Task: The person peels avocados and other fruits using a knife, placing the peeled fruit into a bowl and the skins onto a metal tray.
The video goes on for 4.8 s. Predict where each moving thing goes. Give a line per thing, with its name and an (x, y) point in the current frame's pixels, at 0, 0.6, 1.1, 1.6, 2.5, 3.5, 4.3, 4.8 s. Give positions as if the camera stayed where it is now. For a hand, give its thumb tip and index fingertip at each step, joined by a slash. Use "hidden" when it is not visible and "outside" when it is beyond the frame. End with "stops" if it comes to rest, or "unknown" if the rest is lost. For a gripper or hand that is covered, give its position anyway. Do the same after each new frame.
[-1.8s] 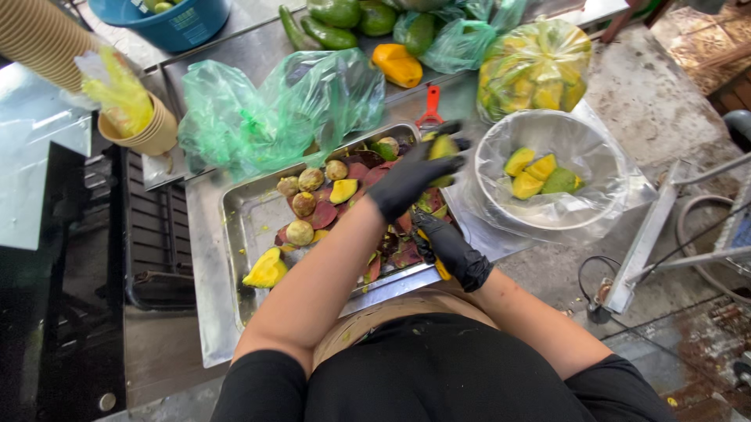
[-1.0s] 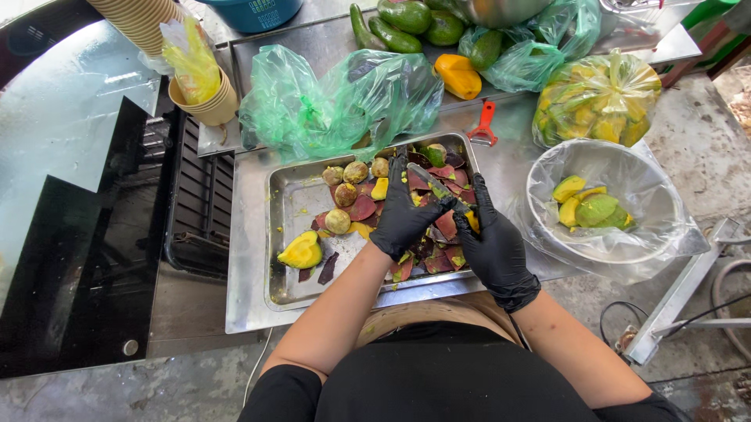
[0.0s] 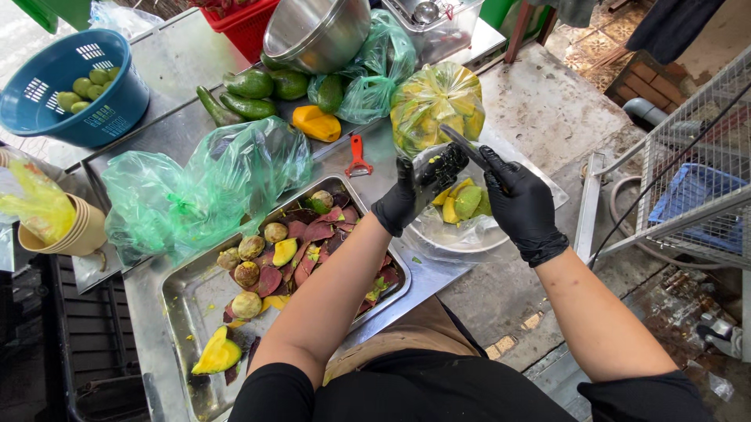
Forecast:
yellow-handled knife: (479, 158) (472, 167) (464, 181) (476, 203) (442, 279) (451, 288) (462, 291) (474, 189)
left hand: (397, 158)/(449, 145) (339, 148)/(423, 129) (316, 158)/(385, 125) (305, 192)/(360, 173) (405, 262)/(399, 255) (393, 311)/(390, 303) (373, 303)/(374, 277) (270, 326)/(260, 297)
right hand: (487, 177)/(484, 151) (469, 176)/(471, 149) (462, 197)/(459, 171) (492, 206)/(477, 204) (450, 288)/(441, 270) (455, 297)/(443, 280) (464, 289)/(454, 275) (490, 191)/(479, 191)

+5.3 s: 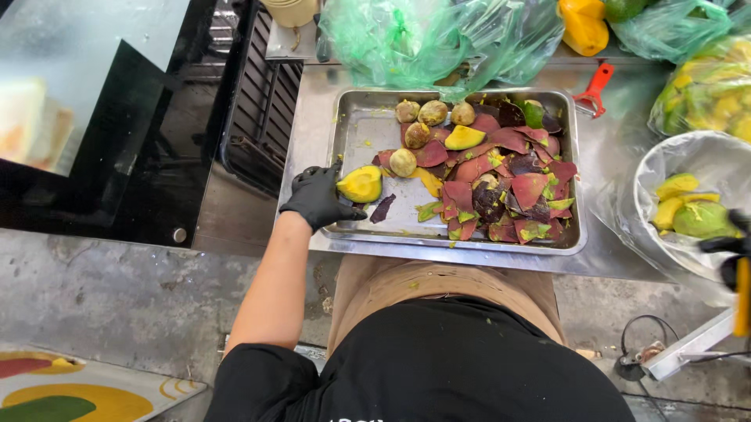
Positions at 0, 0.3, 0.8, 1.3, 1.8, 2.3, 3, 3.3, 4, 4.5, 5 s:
yellow-handled knife: (677, 246) (631, 249) (603, 262) (609, 299) (564, 247) (512, 188) (517, 211) (527, 211) (521, 194) (486, 194) (551, 213)
small avocado wedge: (464, 137) (464, 137) (464, 137) (466, 153) (471, 144) (486, 180) (478, 179) (477, 181) (459, 181) (458, 179) (463, 193)
large yellow avocado piece: (360, 184) (358, 188) (381, 204) stops
left hand: (361, 219)/(338, 161) (353, 213)/(356, 157) (405, 195)/(396, 158) (449, 167)/(476, 143) (464, 163)/(475, 131) (494, 198)/(499, 157) (494, 189)/(497, 164) (486, 194)/(494, 165) (454, 166)/(472, 154) (463, 172)/(467, 151) (466, 187)/(485, 163)

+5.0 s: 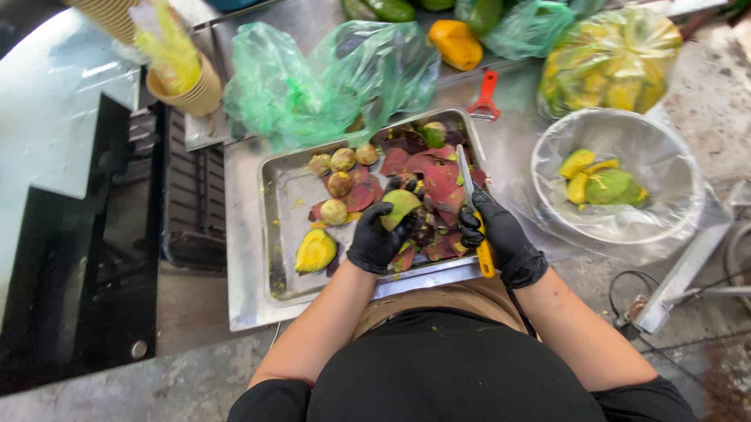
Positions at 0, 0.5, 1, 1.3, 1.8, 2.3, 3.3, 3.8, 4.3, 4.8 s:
yellow-handled knife: (473, 205) (478, 228) (476, 221) (439, 206) (435, 238) (390, 238) (394, 222) (389, 223) (380, 236) (396, 222)
small avocado wedge: (400, 207) (584, 163) stops
large yellow avocado piece: (315, 251) (315, 251) (315, 251) (304, 246) (352, 240) (355, 236) (353, 234) (330, 242) (342, 246) (346, 228)
yellow avocado quarter: hidden hidden hidden hidden hidden hidden (375, 205) (345, 212) (345, 212) hidden
left hand: (388, 206)/(400, 178) (505, 108)/(504, 91) (297, 281)/(269, 221) (313, 282)/(301, 215) (347, 242)/(340, 228) (352, 239)/(359, 229) (352, 232)/(365, 214) (342, 251)/(345, 217) (357, 253)/(359, 222) (354, 234)/(346, 195)
right hand: (474, 196)/(462, 202) (475, 205)/(474, 228) (463, 199)/(464, 170) (444, 218)/(439, 186) (432, 240)/(421, 228) (408, 253)/(392, 234) (393, 225)/(392, 228) (389, 219)/(381, 227) (401, 247)/(380, 224) (403, 224)/(389, 216)

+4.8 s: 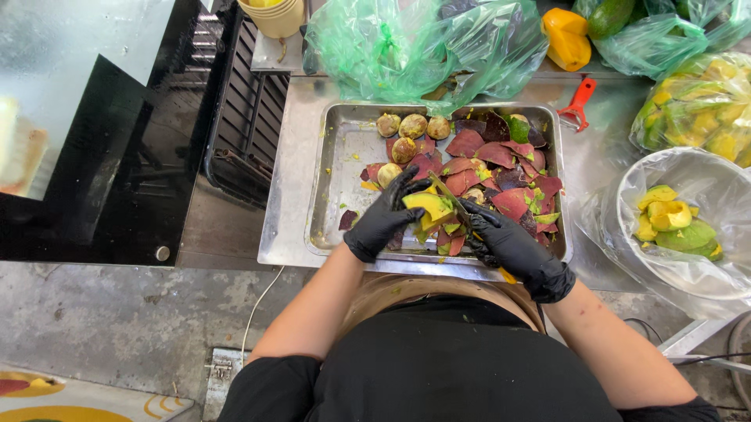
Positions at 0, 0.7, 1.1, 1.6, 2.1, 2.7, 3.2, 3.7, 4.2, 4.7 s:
yellow-handled knife: (465, 218) (494, 206) (482, 192) (453, 212) (441, 201) (458, 189) (525, 188) (544, 262) (543, 222) (512, 223)
large yellow avocado piece: (427, 209) (439, 197) (434, 196) (427, 190) (430, 193) (436, 181) (439, 185) (689, 217) (651, 233) (651, 233)
left hand: (425, 217)/(426, 176) (454, 211)/(458, 180) (414, 173)/(450, 174) (416, 173)/(441, 167) (433, 182)/(446, 165) (449, 190)/(456, 173) (446, 198)/(456, 174) (723, 226)/(700, 164) (424, 191)/(409, 189) (442, 220)/(426, 197)
right hand: (473, 222)/(458, 210) (500, 203)/(481, 204) (493, 214)/(492, 187) (469, 235)/(466, 204) (456, 223)/(449, 187) (470, 214)/(461, 195) (526, 194)/(515, 183) (544, 233)/(525, 232) (522, 221)/(515, 213) (508, 232)/(500, 220)

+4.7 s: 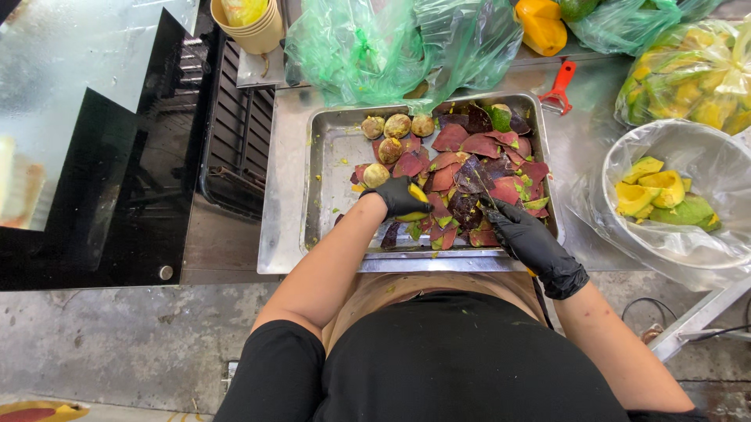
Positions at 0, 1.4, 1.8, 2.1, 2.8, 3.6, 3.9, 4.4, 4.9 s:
yellow-handled knife: (493, 205) (451, 192) (459, 202) (466, 212) (512, 193) (529, 245) (521, 227) (538, 226) (547, 225)
yellow avocado quarter: (414, 203) (429, 189) (427, 191) (428, 182) (413, 194) (644, 223) stops
left hand: (428, 210)/(411, 189) (427, 196)/(432, 176) (408, 177)/(424, 166) (440, 192)/(440, 169) (404, 191)/(427, 163) (668, 156)/(646, 151) (384, 149)/(378, 124) (373, 124)/(362, 96) (453, 29)/(450, 25)
right hand: (490, 215)/(482, 204) (462, 213)/(455, 185) (469, 203)/(457, 204) (477, 204)/(460, 208) (517, 187)/(516, 209) (535, 235)/(519, 248) (513, 230)/(498, 234) (536, 212)/(522, 209) (541, 233)/(531, 221)

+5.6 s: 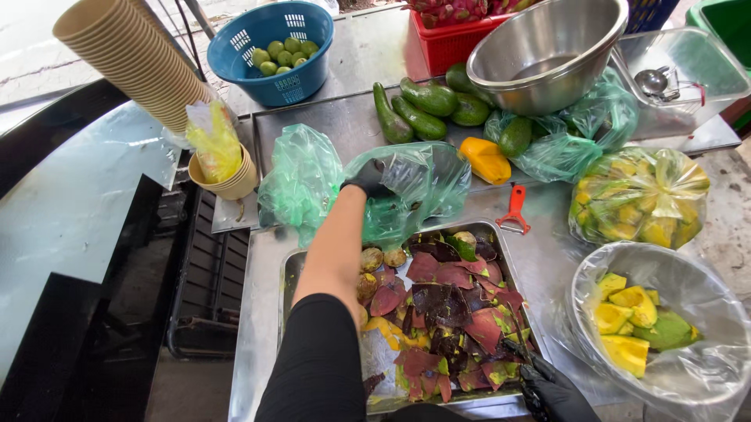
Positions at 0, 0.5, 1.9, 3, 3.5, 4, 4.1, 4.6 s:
yellow-handled knife: (524, 354) (464, 365) (397, 363) (386, 363) (382, 380) (409, 353) (405, 345) (402, 368)
dark purple avocado: (397, 179) (349, 314) (362, 363) (358, 373) (353, 382) (379, 345) (366, 346) (359, 332)
avocado half with pit: hidden hidden hidden hidden hidden (343, 415) (334, 401) (299, 345)
left hand: (395, 181)/(387, 174) (351, 315)/(352, 294) (362, 401)/(346, 341) (368, 415)/(327, 351) outside/(331, 356) outside/(323, 325) (338, 392)/(345, 309) (324, 330)/(350, 311)
right hand: (524, 372)/(514, 354) (477, 368)/(463, 373) (395, 368)/(387, 347) (393, 377)/(385, 360) (389, 392)/(379, 360) (415, 350)/(431, 384) (411, 338)/(424, 379) (413, 387)/(398, 348)

